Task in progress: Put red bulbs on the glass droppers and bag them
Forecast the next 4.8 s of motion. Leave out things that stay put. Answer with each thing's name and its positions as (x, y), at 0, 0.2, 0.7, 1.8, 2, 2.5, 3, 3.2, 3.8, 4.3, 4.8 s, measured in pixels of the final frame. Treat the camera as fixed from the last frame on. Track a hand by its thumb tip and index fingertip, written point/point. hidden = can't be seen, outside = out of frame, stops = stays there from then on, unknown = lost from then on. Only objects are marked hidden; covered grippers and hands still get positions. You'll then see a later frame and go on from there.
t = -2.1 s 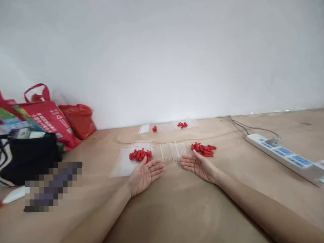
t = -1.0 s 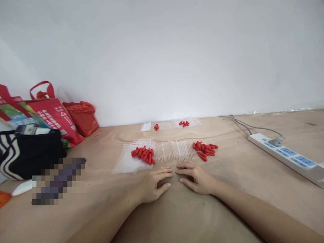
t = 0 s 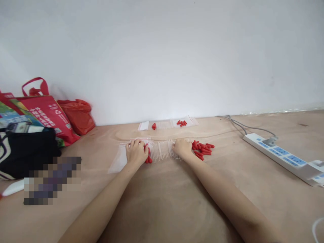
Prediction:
red rubber bulb: hidden (149, 141) (161, 167) (165, 166) (165, 166) (165, 167) (164, 167) (164, 167) (165, 169) (165, 170) (164, 168)
clear glass dropper tube: hidden hidden (180, 163) (174, 166) (174, 166) (174, 167) (173, 167) (173, 167) (174, 168) (174, 170) (172, 167)
left hand: (146, 146)/(145, 148) (149, 144)/(149, 142) (161, 173)/(165, 166) (166, 168)/(170, 167) (166, 168)/(169, 167) (166, 169)/(169, 167) (166, 169)/(169, 167) (166, 169)/(169, 167) (167, 169)/(170, 169) (169, 170)/(172, 170) (167, 169)/(170, 167)
right hand: (175, 145)/(176, 146) (176, 144)/(176, 146) (184, 166)/(184, 168) (178, 170)/(173, 167) (178, 170)/(174, 168) (178, 170)/(174, 168) (177, 172)/(172, 169) (176, 173)/(172, 170) (177, 170)/(172, 169) (177, 170)/(174, 172) (175, 169)/(171, 169)

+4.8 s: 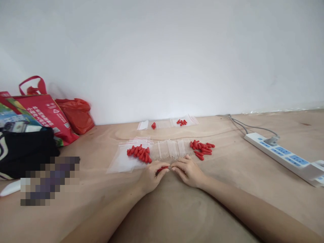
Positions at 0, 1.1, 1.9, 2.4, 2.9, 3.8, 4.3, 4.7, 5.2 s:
red rubber bulb: (164, 168) (162, 167) (186, 140) stops
clear glass dropper tube: (172, 167) (171, 167) (188, 150) stops
red rubber bulb: hidden hidden hidden hidden (192, 145) (180, 155) (177, 159) (177, 160) (179, 163)
clear glass dropper tube: hidden hidden hidden hidden hidden (163, 153) (168, 160) (170, 161) (171, 164)
left hand: (167, 170)/(170, 168) (166, 168)/(167, 170) (164, 168)/(166, 167) (162, 165)/(163, 166) (161, 155)/(157, 155) (161, 153)/(160, 155) (162, 162)/(165, 163) (162, 164)/(167, 162) (163, 165)/(168, 165)
right hand: (174, 169)/(171, 169) (177, 169)/(176, 169) (190, 149)/(191, 146) (195, 141)/(196, 140) (188, 145)/(189, 145) (181, 156)/(177, 154) (179, 161)/(174, 159) (178, 163)/(173, 161) (179, 166)/(175, 165)

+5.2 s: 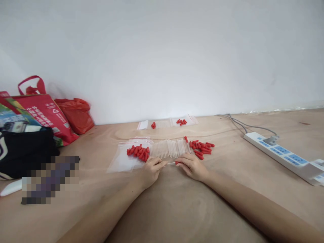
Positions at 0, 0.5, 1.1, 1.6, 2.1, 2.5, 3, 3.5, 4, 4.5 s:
red rubber bulb: (178, 163) (177, 166) (178, 166) (177, 151) (191, 134) (189, 138) stops
clear glass dropper tube: (171, 163) (170, 166) (171, 166) (169, 159) (193, 147) (192, 148) stops
left hand: (162, 165)/(168, 164) (160, 166)/(168, 166) (164, 167)/(169, 168) (167, 163)/(171, 161) (162, 159)/(163, 158) (160, 159)/(158, 155) (158, 157)/(156, 153) (158, 149)/(156, 149) (159, 149)/(157, 149) (158, 153)/(159, 154)
right hand: (178, 165)/(174, 164) (177, 168)/(175, 167) (175, 170)/(175, 169) (174, 157)/(175, 153) (190, 138)/(191, 136) (187, 141)/(191, 139) (195, 143)/(195, 143) (193, 139)/(194, 140) (189, 140)/(186, 137) (180, 156)/(182, 155)

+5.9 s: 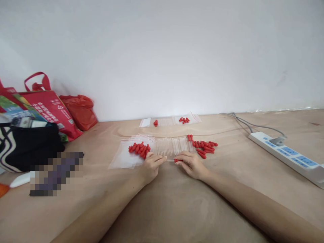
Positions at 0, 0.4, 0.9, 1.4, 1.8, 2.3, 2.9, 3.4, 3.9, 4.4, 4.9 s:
red rubber bulb: (178, 161) (179, 163) (179, 163) (179, 157) (190, 130) (193, 136) (196, 138) stops
clear glass dropper tube: (170, 160) (171, 163) (171, 163) (172, 159) (186, 145) (192, 148) (195, 148) stops
red rubber bulb: hidden hidden hidden hidden hidden hidden hidden hidden (204, 138) (178, 150) (177, 156)
left hand: (160, 160)/(169, 160) (159, 163)/(169, 162) (163, 164)/(170, 165) (166, 162)/(171, 162) (166, 159)/(166, 154) (164, 158)/(163, 156) (164, 147)/(159, 147) (170, 145)/(166, 144) unknown
right hand: (178, 163)/(173, 162) (176, 167)/(173, 165) (176, 166)/(174, 165) (176, 162)/(174, 158) (188, 135)/(186, 131) (192, 138)/(193, 134) (204, 147)/(207, 145) (208, 144)/(207, 145) (206, 143)/(205, 145) (178, 151)/(178, 151) (177, 159)/(172, 156)

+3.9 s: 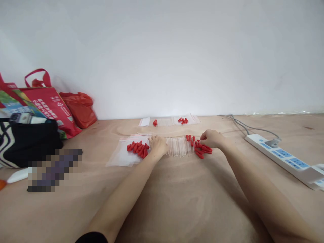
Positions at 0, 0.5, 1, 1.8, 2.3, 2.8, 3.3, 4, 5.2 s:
red rubber bulb: (202, 138) (177, 149) (175, 156) (176, 159) (174, 161) (173, 162) (171, 163) (179, 143) (191, 138)
clear glass dropper tube: hidden (164, 152) (166, 156) (168, 158) (168, 161) (168, 161) (167, 163) (171, 152) (194, 149)
right hand: (204, 144)/(202, 145) (176, 151)/(176, 151) (174, 158)/(170, 156) (174, 160)/(173, 161) (173, 163)/(171, 162) (172, 163)/(170, 161) (170, 164)/(170, 163) (177, 145)/(178, 138) (195, 145)/(194, 144)

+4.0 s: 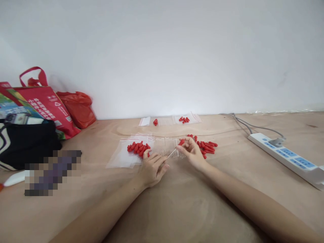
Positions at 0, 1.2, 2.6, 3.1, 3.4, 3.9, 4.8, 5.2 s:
red rubber bulb: (181, 143) (194, 138) stops
clear glass dropper tube: (173, 153) (195, 149) hidden hidden hidden hidden hidden hidden
red rubber bulb: hidden hidden (179, 149) (179, 149) (181, 150) (178, 158) (179, 162) (180, 163)
left hand: (168, 164)/(169, 161) (166, 161)/(166, 162) (170, 144)/(168, 144) (162, 162)/(162, 163) (169, 161)/(168, 162) (168, 158)/(169, 159) (171, 162)/(171, 164) (171, 162)/(172, 165)
right hand: (179, 145)/(180, 138) (197, 145)/(196, 143) (184, 151)/(182, 151) (177, 151)/(181, 151) (182, 153)/(182, 152) (181, 160)/(175, 157) (180, 163)/(174, 163) (178, 165)/(175, 166)

